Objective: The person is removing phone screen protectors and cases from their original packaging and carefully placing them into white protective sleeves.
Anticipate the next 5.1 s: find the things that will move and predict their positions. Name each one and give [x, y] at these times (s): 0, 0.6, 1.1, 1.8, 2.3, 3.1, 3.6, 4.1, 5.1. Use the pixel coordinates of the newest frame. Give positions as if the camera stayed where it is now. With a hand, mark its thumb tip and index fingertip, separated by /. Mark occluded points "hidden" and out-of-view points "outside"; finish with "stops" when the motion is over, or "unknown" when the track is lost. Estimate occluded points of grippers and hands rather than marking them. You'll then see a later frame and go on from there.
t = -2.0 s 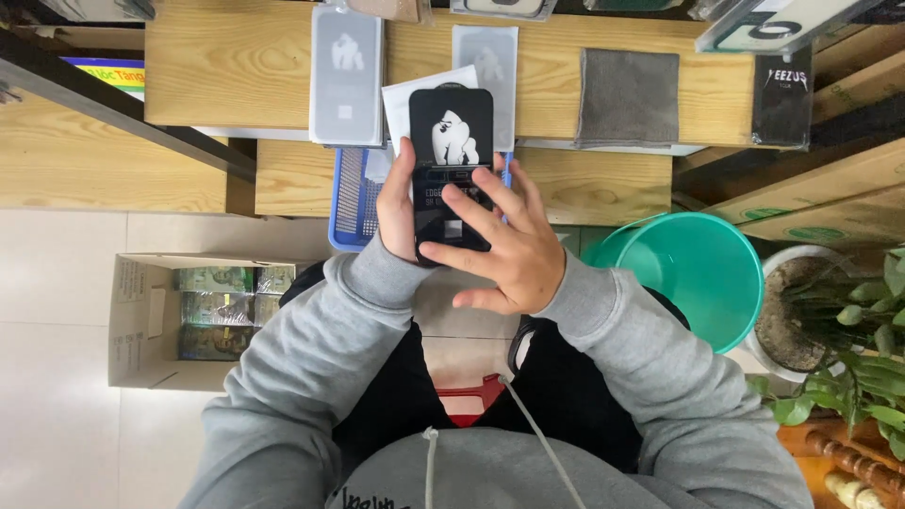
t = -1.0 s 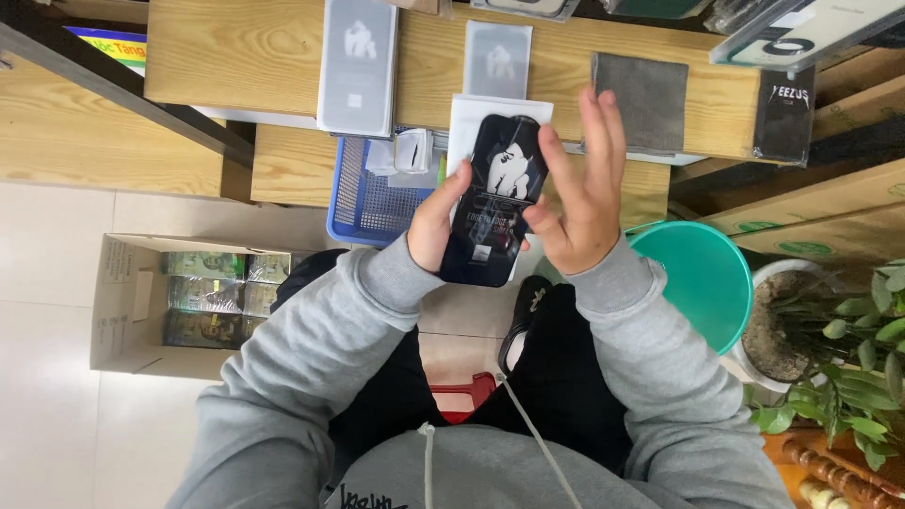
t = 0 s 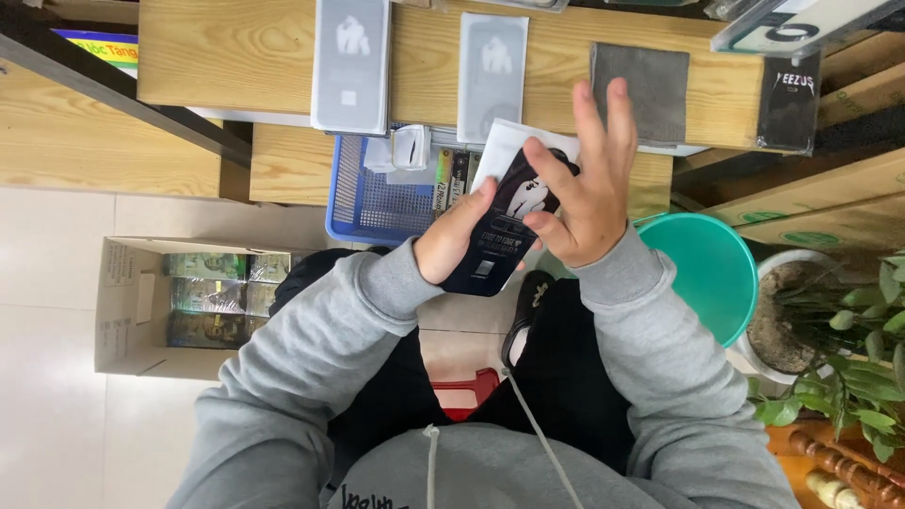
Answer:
black screen protector with gorilla print: [506, 223] [469, 165] [504, 220] [501, 207] [505, 202] [441, 152] [433, 146] [448, 155] [429, 152]
white protective sleeve: [509, 191] [448, 139] [504, 188] [495, 180] [489, 181] [422, 132] [416, 145] stops
left hand: [491, 175]/[539, 210] [423, 129]/[508, 145] [492, 184]/[535, 215] [475, 179]/[533, 208] [469, 164]/[529, 159] [394, 119]/[489, 128] [376, 115]/[470, 114] [402, 133]/[481, 124] [364, 116]/[459, 114]
right hand: [527, 223]/[522, 139] [447, 307]/[412, 253] [504, 241]/[497, 161] [544, 207]/[551, 123] [550, 198]/[563, 117] [504, 286]/[482, 195] [499, 303]/[460, 231] [486, 312]/[455, 240] [510, 287]/[491, 217]

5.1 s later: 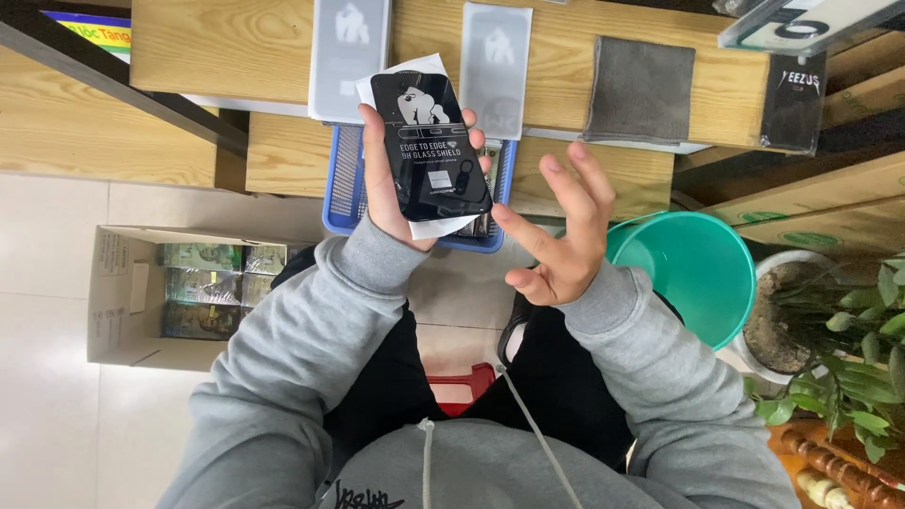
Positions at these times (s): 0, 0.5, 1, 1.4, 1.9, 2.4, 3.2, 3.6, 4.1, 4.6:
black screen protector with gorilla print: [430, 146] [449, 153] [485, 179] [508, 181] [541, 195] [545, 188] [565, 192] stops
white protective sleeve: [420, 144] [428, 149] [462, 160] [491, 168] [519, 181] [515, 173] [492, 146] stops
left hand: [364, 107]/[461, 107] [402, 125]/[486, 127] [491, 166]/[465, 104] [518, 213]/[484, 103] [555, 258]/[527, 122] [548, 227]/[515, 122] [498, 164]/[506, 116] [503, 171]/[496, 117] stops
right hand: [510, 285]/[492, 213] [488, 305]/[463, 245] [504, 284]/[477, 216] [529, 261]/[507, 188] [571, 203]/[579, 124] [593, 145]/[559, 105] [632, 150]/[551, 115] [627, 156]/[551, 114] [630, 147]/[551, 115] [628, 148]/[552, 112]

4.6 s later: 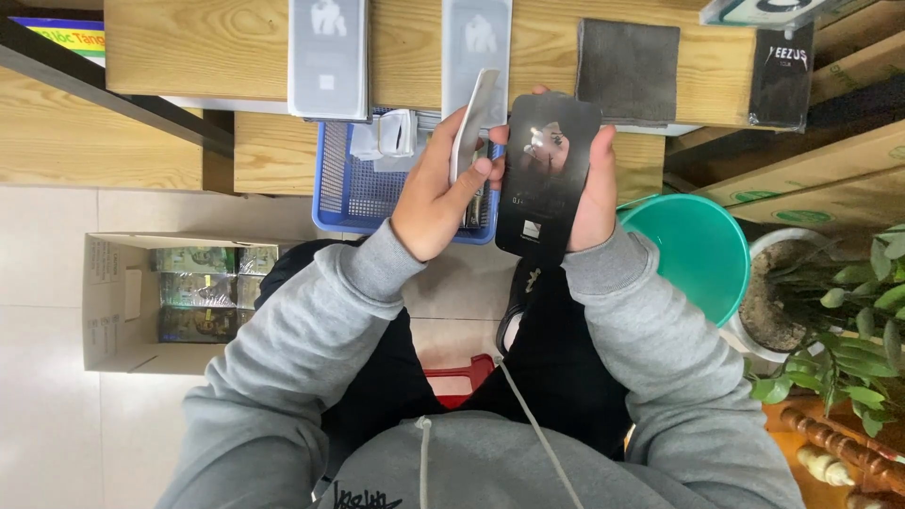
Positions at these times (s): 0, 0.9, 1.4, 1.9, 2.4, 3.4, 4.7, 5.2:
black screen protector with gorilla print: [547, 177] [537, 179] [586, 140] [549, 192] [529, 197] [554, 184] [572, 141] [574, 138]
white protective sleeve: [472, 137] [470, 183] [457, 150] [466, 161] [474, 166] [471, 199] [467, 178] [464, 179]
left hand: [483, 160]/[479, 107] [465, 139]/[470, 144] [467, 146]/[430, 166] [472, 154]/[462, 154] [461, 168]/[470, 167] [484, 170]/[493, 160] [463, 169]/[484, 164] [481, 167]/[482, 163]
right hand: [610, 130]/[532, 97] [570, 189]/[542, 104] [678, 131]/[679, 71] [603, 155]/[574, 87] [557, 180]/[544, 107] [601, 144]/[576, 89] [664, 118]/[631, 89] [657, 113]/[636, 88]

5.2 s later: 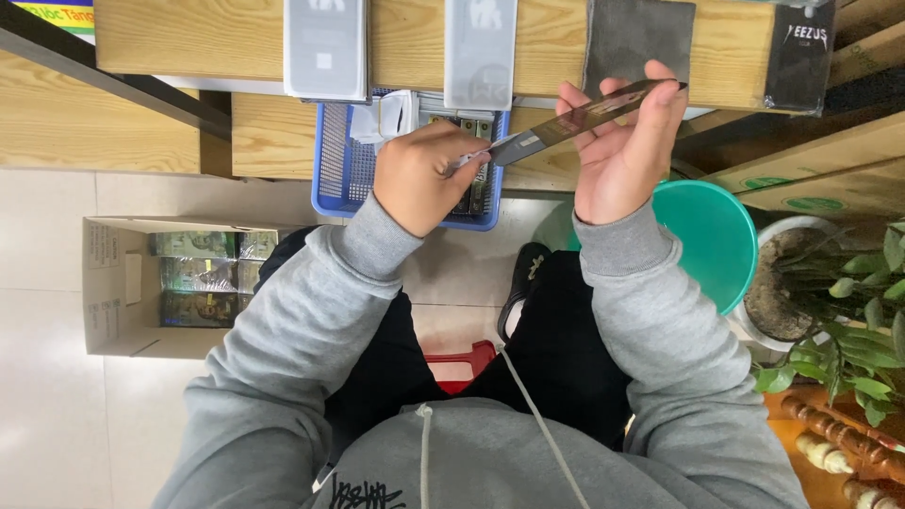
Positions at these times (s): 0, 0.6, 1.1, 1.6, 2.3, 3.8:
black screen protector with gorilla print: [583, 122] [537, 135] [482, 157] hidden hidden hidden
white protective sleeve: [467, 164] [480, 171] [470, 198] [478, 208] [481, 209] [516, 178]
left hand: [484, 152]/[486, 147] [500, 168]/[492, 170] [489, 138]/[486, 156] [493, 144]/[492, 151] [508, 174]/[498, 153] [505, 166]/[496, 160]
right hand: [671, 95]/[649, 69] [583, 112]/[601, 73] [488, 168]/[502, 119] [494, 171]/[507, 131] [505, 158]/[500, 143] [550, 123]/[530, 135]

